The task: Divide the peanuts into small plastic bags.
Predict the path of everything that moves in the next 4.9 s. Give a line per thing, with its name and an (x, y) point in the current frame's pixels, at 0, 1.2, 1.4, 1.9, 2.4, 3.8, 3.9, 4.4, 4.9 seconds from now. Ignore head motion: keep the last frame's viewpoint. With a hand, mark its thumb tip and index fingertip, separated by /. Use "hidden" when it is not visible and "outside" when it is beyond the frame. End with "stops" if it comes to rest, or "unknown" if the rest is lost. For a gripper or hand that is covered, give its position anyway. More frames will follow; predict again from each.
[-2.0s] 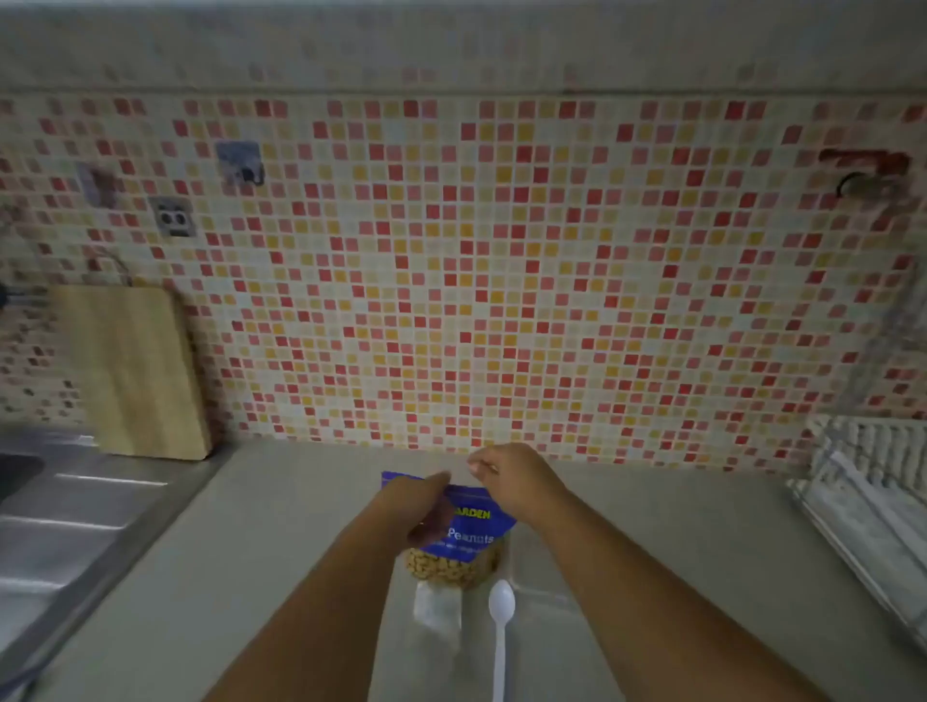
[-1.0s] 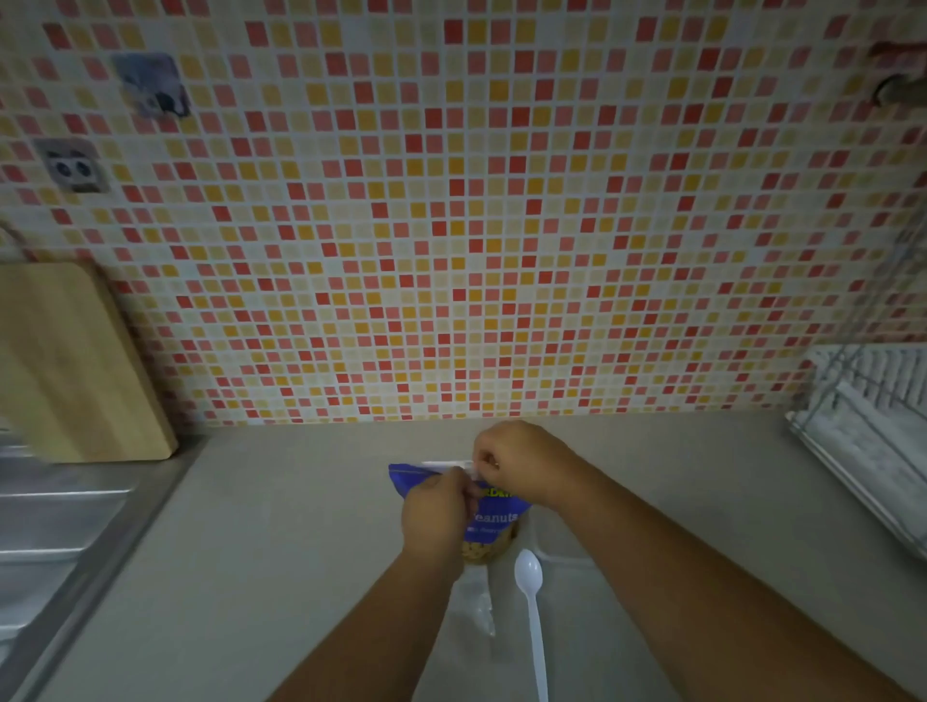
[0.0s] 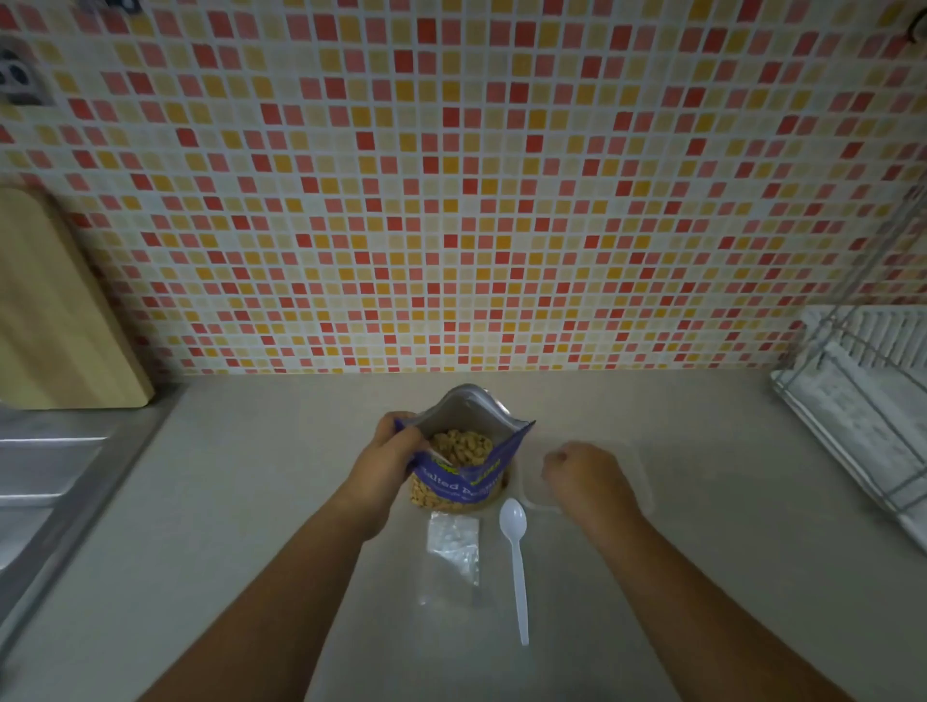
blue salted peanut pouch: (462, 457) (450, 481) (444, 467) (452, 467) stops
white plastic spoon: (517, 567) (460, 451) (477, 437) (478, 435) (478, 435) (465, 431) (466, 437) (463, 445) (493, 429)
small clear plastic bag: (450, 557) (450, 557) (450, 557) (436, 557) (437, 563) (414, 442) (414, 440) (407, 432) (386, 419)
left hand: (432, 434)/(427, 426) (426, 437)/(431, 423) (409, 438)/(404, 426) (405, 500)/(417, 519) (428, 529)/(431, 502) (444, 448)/(436, 415) (441, 442)/(435, 416) (430, 433)/(427, 414) (416, 418)/(405, 392)
right hand: (556, 450)/(557, 465) (460, 457)/(464, 421) (488, 456)/(492, 458) (457, 542)/(458, 548) (459, 520)/(455, 527) (483, 418)/(477, 395) (490, 415)/(483, 393) (467, 434)/(493, 416) (549, 429)/(540, 435)

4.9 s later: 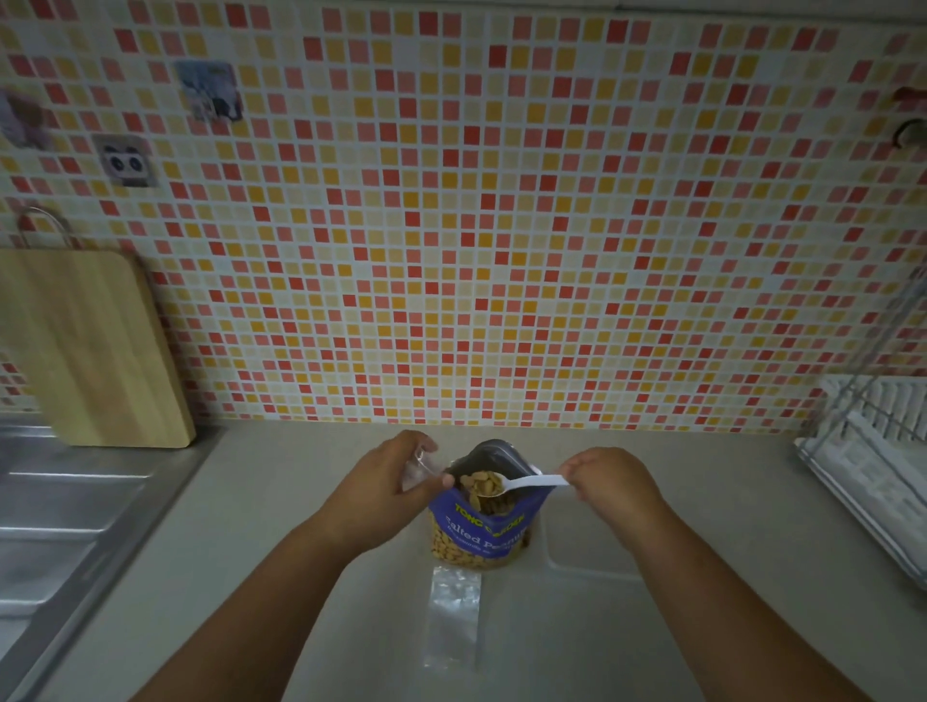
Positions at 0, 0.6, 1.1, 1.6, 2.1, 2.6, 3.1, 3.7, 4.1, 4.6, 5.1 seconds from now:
white plastic spoon: (519, 482) (538, 448) (530, 424) (498, 502) (525, 480) (546, 444) (493, 433) (543, 495) stops
small clear plastic bag: (423, 468) (474, 463) (443, 437) (450, 465) (433, 452) (470, 460) (484, 451) (460, 474) (531, 554) (527, 635) (530, 634)
left hand: (450, 468)/(439, 442) (495, 476)/(476, 429) (467, 441)/(446, 420) (476, 462)/(454, 451) (462, 454)/(446, 435) (489, 476)/(471, 431) (509, 449)/(488, 427) (466, 440)/(489, 398) (438, 464)/(465, 463) (441, 589)/(437, 592) (438, 589)/(444, 589)
right hand: (575, 485)/(565, 490) (588, 425)/(583, 429) (551, 399)/(540, 389) (505, 479)/(521, 475) (585, 484)/(580, 482) (603, 426)/(607, 444) (494, 410)/(488, 401) (499, 442)/(491, 419) (525, 499)/(524, 514) (534, 601)/(526, 608) (488, 599)/(495, 575)

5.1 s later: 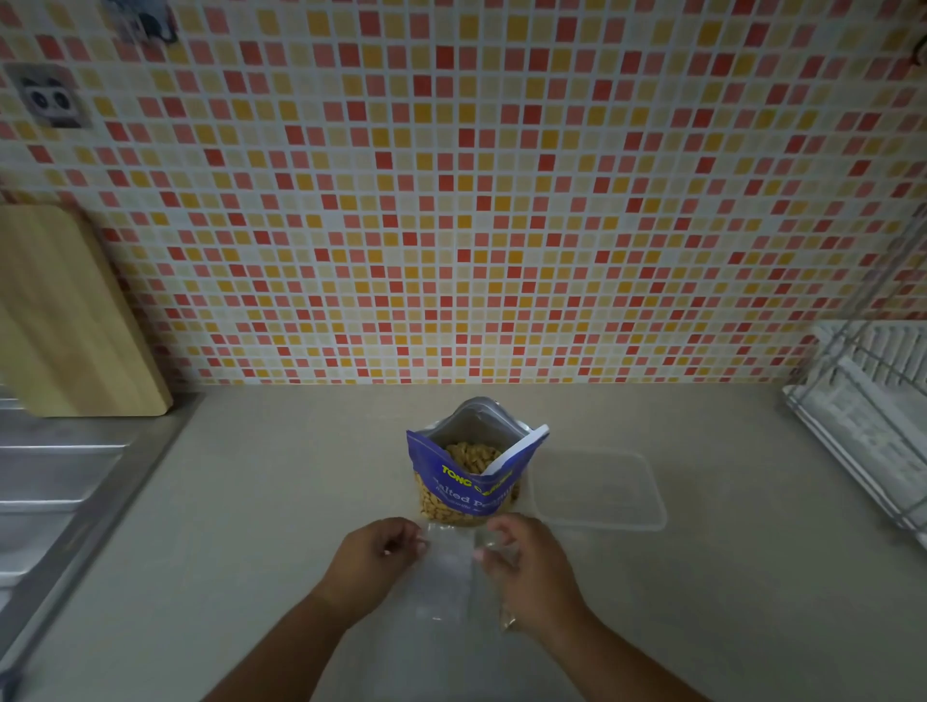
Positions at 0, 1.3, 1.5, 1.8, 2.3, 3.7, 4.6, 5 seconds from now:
white plastic spoon: (516, 450) (516, 450) (516, 450) (495, 465) (490, 439) (526, 414) (479, 394) (478, 356)
small clear plastic bag: (446, 570) (462, 524) (459, 511) (430, 453) (431, 433) (439, 427) (462, 409) (452, 391)
left hand: (425, 545)/(431, 546) (507, 546)/(497, 480) (494, 527)/(486, 470) (457, 459)/(459, 436) (451, 431)/(449, 415) (464, 437)/(451, 387) (494, 411)/(471, 384) (478, 397)/(456, 370)
right hand: (475, 553)/(482, 530) (484, 505)/(449, 503) (476, 488)/(441, 485) (500, 436)/(496, 420) (507, 423)/(505, 409) (573, 401)/(562, 408) (494, 357)/(481, 365) (519, 350)/(507, 344)

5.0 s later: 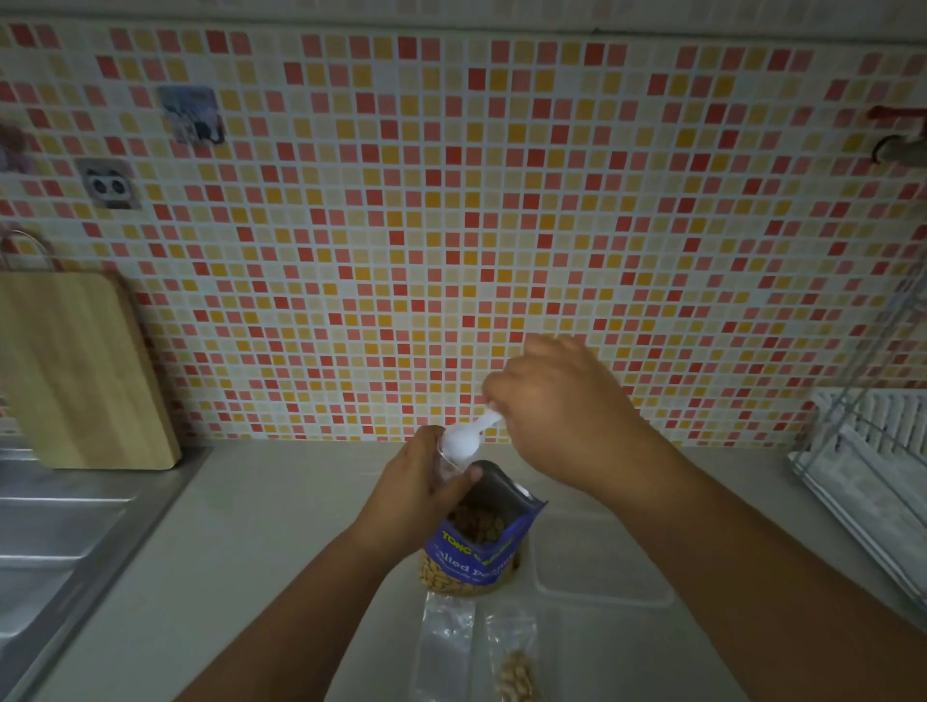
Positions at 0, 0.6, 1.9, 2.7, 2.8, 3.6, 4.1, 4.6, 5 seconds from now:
white plastic spoon: (477, 428) hidden (512, 465) hidden hidden (527, 508) stops
small clear plastic bag: (452, 459) (439, 492) (463, 480) (428, 518) (443, 539) (491, 659) (488, 664) (496, 679) (496, 679)
small clear plastic bag: (445, 646) (445, 646) (445, 646) (445, 646) (445, 646) (450, 653) (422, 637) (439, 644) (460, 557)
left hand: (478, 464)/(457, 436) (467, 487)/(452, 477) (483, 499)/(463, 460) (429, 440)/(476, 428) (436, 454)/(488, 442) (433, 620)/(429, 622) (384, 622)/(402, 591) (416, 622)/(431, 583) (464, 560)/(427, 574)
right hand: (516, 420)/(505, 415) (477, 521)/(483, 500) (546, 437)/(545, 455) (481, 468)/(477, 468) (471, 459)/(459, 477) (511, 613)/(512, 632) (507, 611)/(512, 621) (454, 610)/(451, 617) (485, 539)/(478, 542)

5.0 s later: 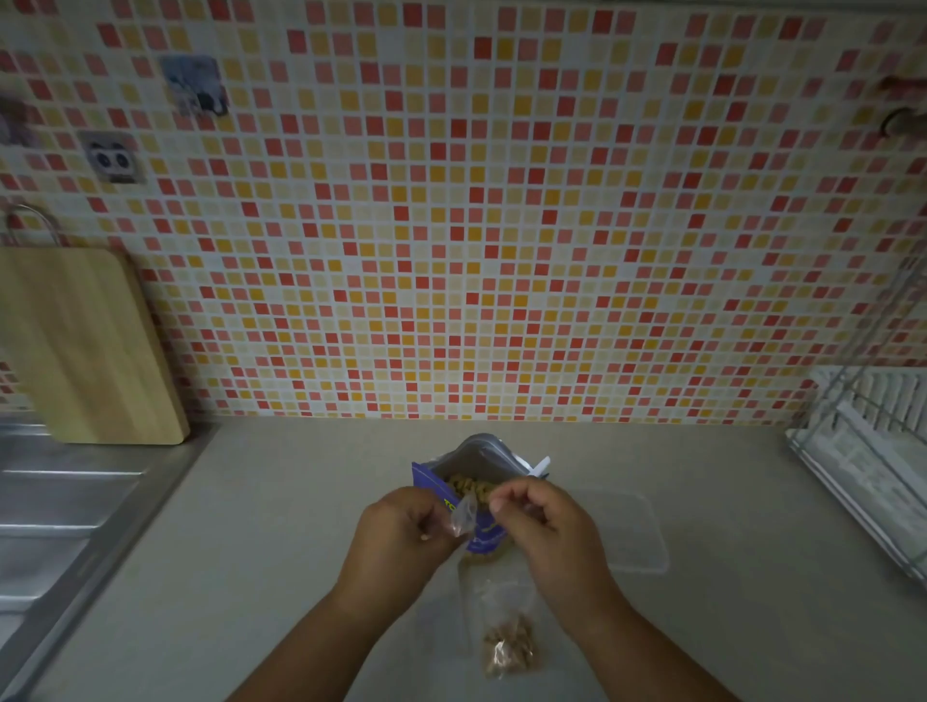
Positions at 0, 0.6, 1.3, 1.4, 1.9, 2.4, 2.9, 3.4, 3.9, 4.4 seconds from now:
white plastic spoon: (539, 468) (539, 468) (515, 481) (512, 483) (499, 490) (480, 494) (511, 474) (531, 438) (509, 439) (498, 357)
small clear plastic bag: (466, 518) (473, 507) (441, 469) (443, 466) (441, 459) (435, 453) (418, 440) (458, 456) (475, 455) (437, 423)
left hand: (469, 523)/(434, 537) (513, 541)/(491, 447) (464, 475)/(461, 447) (463, 469)/(458, 444) (457, 458)/(455, 448) (448, 452)/(453, 446) (439, 450)/(430, 421) (472, 467)/(461, 418) (490, 470)/(471, 431) (453, 415)/(458, 398)
right hand: (490, 504)/(484, 505) (500, 488)/(474, 472) (518, 478)/(517, 462) (526, 475)/(525, 460) (513, 467)/(513, 454) (469, 497)/(508, 459) (565, 473)/(560, 485) (565, 421)/(563, 425) (532, 410)/(535, 419) (525, 332)/(509, 329)

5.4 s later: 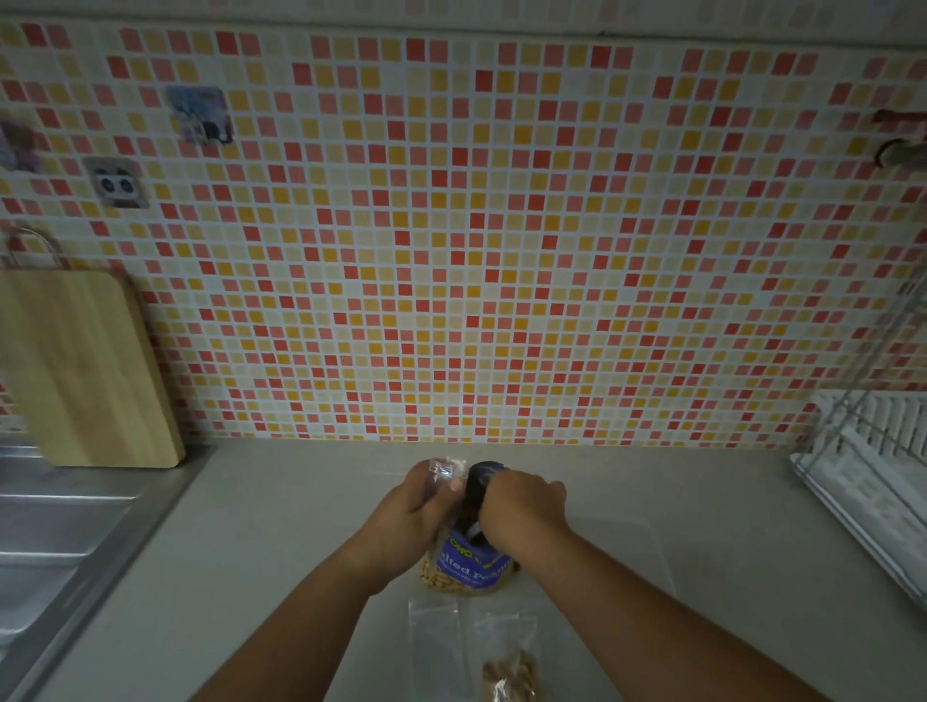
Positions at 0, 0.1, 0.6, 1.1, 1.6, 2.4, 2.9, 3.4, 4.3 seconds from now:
white plastic spoon: (474, 530) (476, 527) (511, 500) (534, 469) (518, 478) (514, 376) (513, 453) (512, 516) (512, 516)
small clear plastic bag: (446, 478) (445, 477) (428, 461) (462, 488) (479, 489) (445, 463) (432, 532) (500, 658) (482, 662)
small clear plastic bag: (437, 650) (437, 650) (437, 650) (437, 650) (437, 650) (437, 650) (437, 650) (432, 651) (409, 654)
left hand: (459, 475)/(464, 464) (457, 472)/(462, 463) (441, 467)/(438, 442) (472, 499)/(461, 451) (488, 502)/(472, 463) (455, 441)/(467, 431) (415, 476)/(467, 461) (427, 591)/(414, 592) (378, 627)/(384, 630)
right hand: (481, 516)/(500, 487) (482, 514)/(503, 491) (561, 490)/(550, 503) (581, 447)/(570, 451) (553, 447)/(546, 459) (541, 339)/(531, 344) (477, 478)/(468, 493) (492, 624)/(496, 645) (473, 611)/(481, 619)

